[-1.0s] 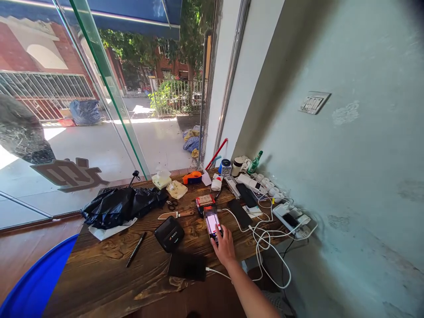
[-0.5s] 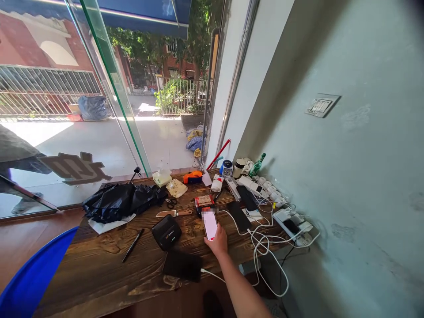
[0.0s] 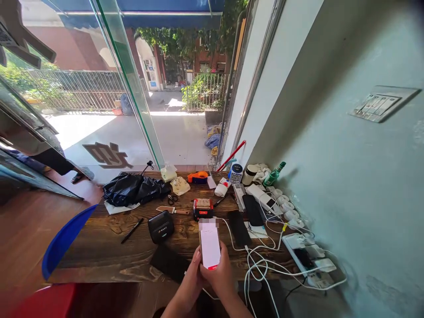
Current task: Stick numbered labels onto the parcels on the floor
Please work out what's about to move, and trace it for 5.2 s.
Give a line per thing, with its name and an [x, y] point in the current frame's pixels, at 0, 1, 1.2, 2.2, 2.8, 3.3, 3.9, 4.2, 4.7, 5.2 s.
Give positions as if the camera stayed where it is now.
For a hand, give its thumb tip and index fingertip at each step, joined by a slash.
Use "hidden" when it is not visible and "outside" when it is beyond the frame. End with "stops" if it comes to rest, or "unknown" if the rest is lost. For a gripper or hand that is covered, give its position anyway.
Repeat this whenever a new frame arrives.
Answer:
smartphone with lit screen: [209, 244] [216, 250] [219, 252] [226, 265] [226, 264] [225, 264] [222, 263] stops
left hand: [198, 250]/[204, 243] [207, 251]/[205, 239] [209, 254]/[207, 240] unknown
right hand: [203, 262]/[215, 241] [227, 267]/[222, 238] [229, 243]/[221, 239] [232, 240]/[221, 238] [232, 239]/[224, 241] [227, 241]/[220, 239] [230, 259]/[219, 248] [233, 276]/[218, 249] [228, 273]/[218, 250] unknown

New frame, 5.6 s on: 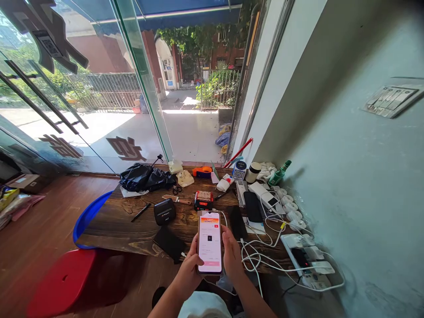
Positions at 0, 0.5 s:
right hand: [223, 231]/[214, 227] [217, 230]/[213, 237]

